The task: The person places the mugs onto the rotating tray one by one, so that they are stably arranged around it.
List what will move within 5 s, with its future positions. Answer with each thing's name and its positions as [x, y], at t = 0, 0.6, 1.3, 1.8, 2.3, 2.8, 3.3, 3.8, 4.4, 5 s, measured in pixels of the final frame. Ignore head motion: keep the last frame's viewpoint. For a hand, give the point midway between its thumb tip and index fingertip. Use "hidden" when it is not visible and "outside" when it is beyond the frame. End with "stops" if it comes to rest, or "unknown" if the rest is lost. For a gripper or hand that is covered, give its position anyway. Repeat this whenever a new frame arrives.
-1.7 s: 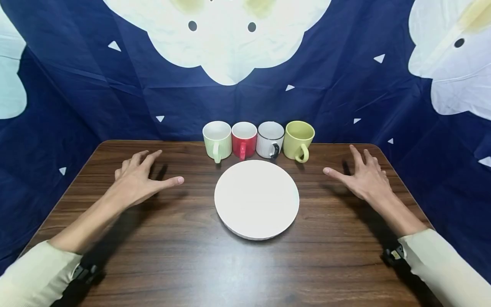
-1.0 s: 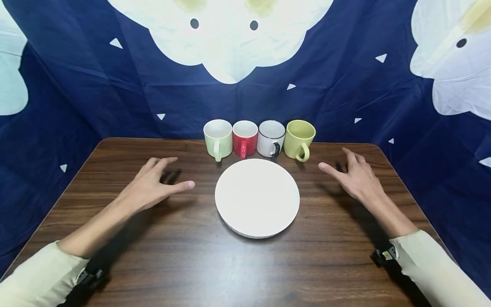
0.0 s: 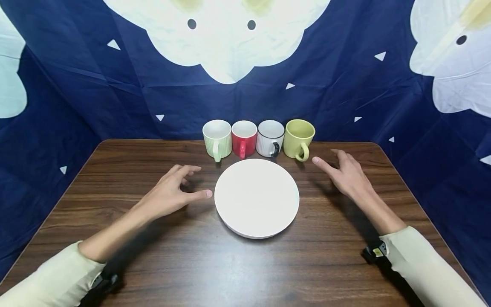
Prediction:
left hand: [199, 181] [204, 184] [210, 187] [212, 188] [214, 190] stops
right hand: [320, 153] [305, 153] [298, 150] [296, 150] [295, 151] [295, 150] [299, 151] [303, 153] [307, 156] [309, 161]

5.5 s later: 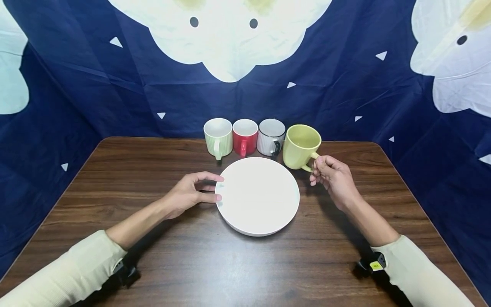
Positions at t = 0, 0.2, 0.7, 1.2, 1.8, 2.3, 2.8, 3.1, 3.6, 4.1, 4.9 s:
yellow-green mug: [302, 147] [300, 147] [296, 150] [290, 156] [281, 164] [274, 171] [268, 179] [264, 183] [256, 192] [260, 196] [259, 202]
right hand: [308, 164] [307, 165] [305, 168] [300, 173] [294, 181] [287, 190] [282, 198] [279, 203] [276, 212] [276, 218] [279, 224]

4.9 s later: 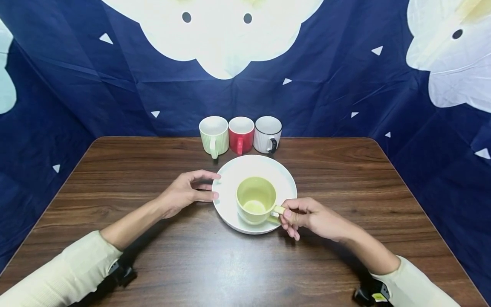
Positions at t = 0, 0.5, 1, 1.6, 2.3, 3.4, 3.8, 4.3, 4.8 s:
yellow-green mug: [256, 200] [256, 203] [255, 203] [281, 190] stops
left hand: [212, 189] [212, 189] [212, 188] [212, 186] [203, 161] [208, 147] stops
right hand: [277, 222] [279, 224] [277, 224] [287, 208] [291, 202] [288, 199] [288, 196] [289, 188] [289, 182]

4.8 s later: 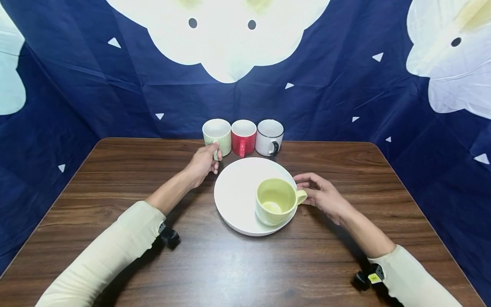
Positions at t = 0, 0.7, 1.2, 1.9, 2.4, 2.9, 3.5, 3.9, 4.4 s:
pale mint ribbed mug: [217, 137] [217, 137] [214, 138] [210, 139] [210, 138] [210, 139] [211, 139] [210, 140] [206, 141]
left hand: [212, 150] [208, 150] [204, 150] [193, 148] [192, 148] [194, 148] [193, 147] [191, 147] [186, 148]
right hand: [290, 185] [288, 177] [287, 176] [287, 172] [293, 188] [292, 196] [291, 195] [290, 190] [289, 184]

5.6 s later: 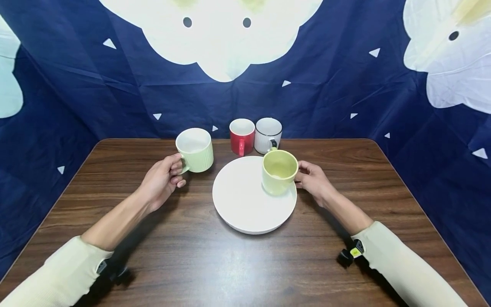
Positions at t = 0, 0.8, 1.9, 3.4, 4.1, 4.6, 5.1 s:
pale mint ribbed mug: [195, 150] [193, 155] [202, 161] [213, 169] [220, 173] [232, 179] [244, 184]
left hand: [170, 161] [166, 168] [170, 174] [181, 183] [188, 187] [200, 192] [209, 196]
right hand: [284, 172] [279, 167] [287, 183] [284, 190] [283, 184] [283, 181] [282, 179]

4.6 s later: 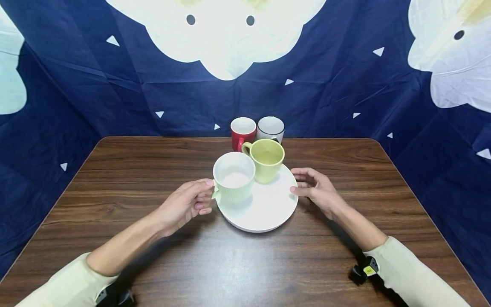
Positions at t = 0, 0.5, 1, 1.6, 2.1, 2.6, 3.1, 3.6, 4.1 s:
pale mint ribbed mug: [234, 177] [246, 183] [251, 191] [256, 202] stops
left hand: [202, 190] [211, 194] [217, 200] [222, 211] [227, 213] [226, 213] [229, 213] [229, 213] [229, 209]

